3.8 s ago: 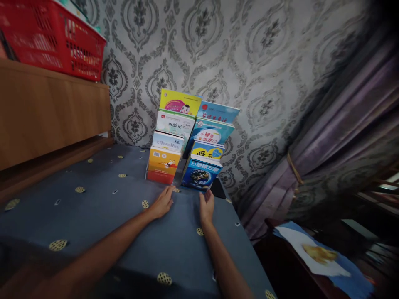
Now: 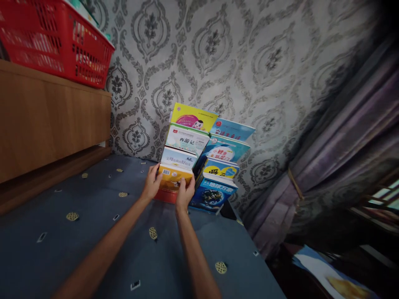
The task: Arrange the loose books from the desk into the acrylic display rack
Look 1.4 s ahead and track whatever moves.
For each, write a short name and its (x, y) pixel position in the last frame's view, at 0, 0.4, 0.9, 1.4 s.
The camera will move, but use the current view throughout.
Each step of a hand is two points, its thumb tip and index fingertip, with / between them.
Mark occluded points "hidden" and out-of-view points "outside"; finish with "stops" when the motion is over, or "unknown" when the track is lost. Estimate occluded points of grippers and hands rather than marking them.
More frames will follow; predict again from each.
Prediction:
left hand: (160, 174)/(161, 163) (160, 173)/(160, 163) (146, 206)/(149, 195) (143, 223)/(148, 216)
right hand: (184, 178)/(191, 171) (184, 179)/(192, 172) (210, 215)/(204, 209) (222, 214)/(231, 209)

